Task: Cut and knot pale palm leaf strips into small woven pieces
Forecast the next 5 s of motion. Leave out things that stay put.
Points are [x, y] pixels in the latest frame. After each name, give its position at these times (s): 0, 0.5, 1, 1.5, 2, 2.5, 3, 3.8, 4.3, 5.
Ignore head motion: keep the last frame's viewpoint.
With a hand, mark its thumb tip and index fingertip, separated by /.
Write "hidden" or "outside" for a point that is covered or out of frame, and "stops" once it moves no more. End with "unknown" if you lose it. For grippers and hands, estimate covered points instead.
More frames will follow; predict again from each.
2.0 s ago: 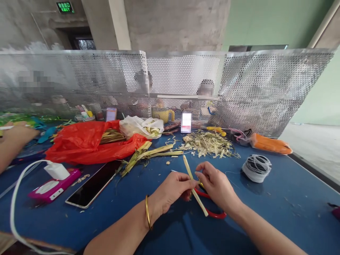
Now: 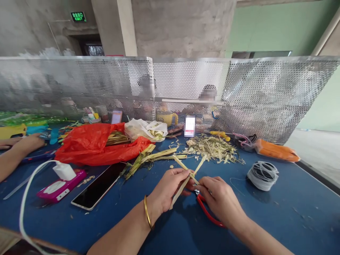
pale palm leaf strips being woven: [192, 175] [193, 179] [194, 182] [194, 180] [193, 179] [196, 187] [192, 178] [196, 185] [197, 182] [197, 189]
left hand: [194, 170]/[194, 176] [199, 177]/[195, 183] [196, 174]/[197, 183] [198, 179]/[200, 182] [196, 174]/[199, 182] [201, 183]/[201, 189] [197, 177]/[196, 178] [199, 180]/[198, 180] [200, 181]/[203, 180] [203, 188]/[204, 192]
right hand: [198, 183]/[201, 193] [198, 188]/[203, 203] [197, 184]/[195, 189] [203, 182]/[205, 193] [201, 180]/[197, 182] [202, 175]/[204, 185] [199, 183]/[200, 190] [208, 173]/[207, 168] [200, 185]/[200, 191] [205, 185]/[201, 192]

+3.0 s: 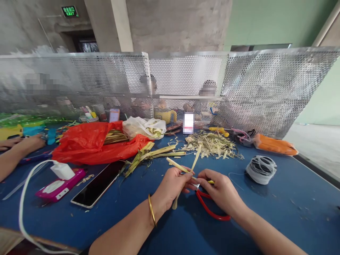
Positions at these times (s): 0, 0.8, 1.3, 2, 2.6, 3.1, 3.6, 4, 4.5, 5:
pale palm leaf strips being woven: [190, 174] [194, 181] [195, 178] [196, 184] [201, 196] [199, 193] [194, 176] [191, 176] [194, 177] [195, 177]
left hand: [195, 173]/[195, 173] [197, 176]/[196, 175] [198, 177]/[201, 175] [202, 183]/[202, 187] [208, 195]/[209, 208] [205, 192]/[206, 203] [195, 174]/[199, 171] [199, 175]/[198, 171] [201, 177]/[201, 174] [201, 179]/[200, 173]
right hand: [198, 178]/[199, 185] [207, 169]/[205, 164] [198, 180]/[198, 186] [203, 180]/[200, 187] [196, 182]/[201, 187] [204, 173]/[206, 180] [202, 179]/[200, 182] [197, 187]/[190, 185] [198, 180]/[197, 183] [197, 176]/[200, 180]

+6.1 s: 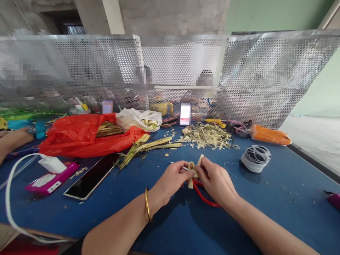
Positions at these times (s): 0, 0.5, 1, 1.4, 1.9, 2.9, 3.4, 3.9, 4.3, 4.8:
pale palm leaf strips being woven: [193, 171] [188, 165] [192, 167] [191, 167] [192, 170] [199, 180] [193, 175] [187, 170] [186, 166] [184, 167]
left hand: [198, 173]/[197, 170] [192, 165]/[191, 161] [197, 167]/[198, 165] [193, 167]/[197, 165] [192, 171]/[196, 174] [206, 185]/[200, 192] [200, 179]/[198, 184] [194, 171]/[194, 175] [192, 169]/[191, 174] [192, 165]/[190, 171]
right hand: [197, 166]/[202, 174] [196, 166]/[197, 168] [194, 164]/[195, 167] [194, 166]/[194, 170] [193, 167]/[196, 171] [196, 164]/[200, 172] [196, 163]/[196, 171] [199, 164]/[197, 168] [185, 188]/[184, 187] [188, 192]/[185, 196]

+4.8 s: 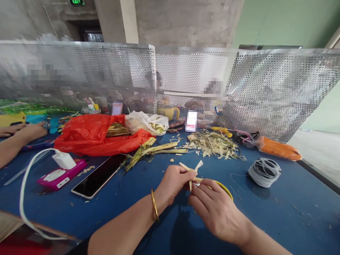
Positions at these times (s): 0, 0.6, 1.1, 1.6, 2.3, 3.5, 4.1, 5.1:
pale palm leaf strips being woven: [192, 175] [194, 174] [193, 175] [196, 179] [200, 185] [199, 184] [194, 173] [194, 173]
left hand: [200, 173]/[198, 180] [203, 172]/[200, 171] [202, 171]/[200, 178] [205, 176]/[201, 182] [207, 184]/[204, 191] [207, 176]/[200, 187] [198, 166]/[201, 177] [200, 172]/[196, 176]
right hand: [196, 202]/[192, 206] [190, 210]/[189, 214] [200, 179]/[204, 190] [202, 172]/[203, 185] [207, 171]/[204, 174] [205, 177]/[207, 185] [204, 189]/[196, 184] [204, 178]/[208, 190]

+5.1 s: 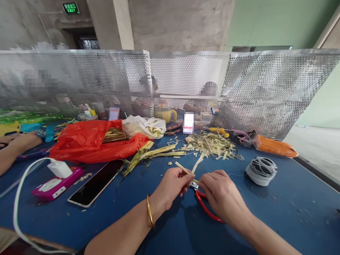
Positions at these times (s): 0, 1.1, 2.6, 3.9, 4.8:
pale palm leaf strips being woven: [191, 175] [191, 176] [199, 184] [189, 173] [201, 188]
left hand: [197, 174]/[193, 178] [195, 172]/[192, 172] [204, 181]/[206, 189] [194, 171]/[195, 171] [211, 196]/[207, 208]
right hand: [201, 180]/[205, 192] [201, 173]/[206, 182] [200, 175]/[202, 182] [193, 187]/[191, 181] [197, 179]/[204, 189]

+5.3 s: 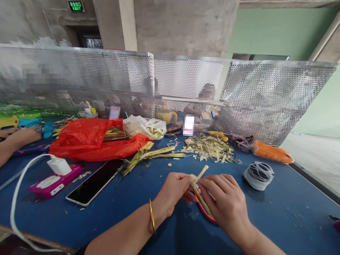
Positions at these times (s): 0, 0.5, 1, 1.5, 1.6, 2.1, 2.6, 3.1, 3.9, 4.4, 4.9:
left hand: [198, 178]/[199, 188] [199, 176]/[202, 177] [203, 180]/[201, 174] [201, 181]/[201, 173] [201, 182]/[201, 174] [197, 175]/[196, 173] [201, 178]/[198, 176] [200, 178]/[196, 174] [204, 184]/[202, 184] [202, 181]/[199, 177] [200, 178]/[198, 176]
right hand: [203, 185]/[198, 187] [200, 185]/[195, 188] [189, 200]/[186, 200] [202, 179]/[202, 185] [201, 178]/[203, 186] [199, 180]/[202, 185] [198, 188]/[194, 191] [201, 180]/[198, 184] [203, 178]/[204, 187] [202, 177]/[205, 185] [204, 174]/[199, 178]

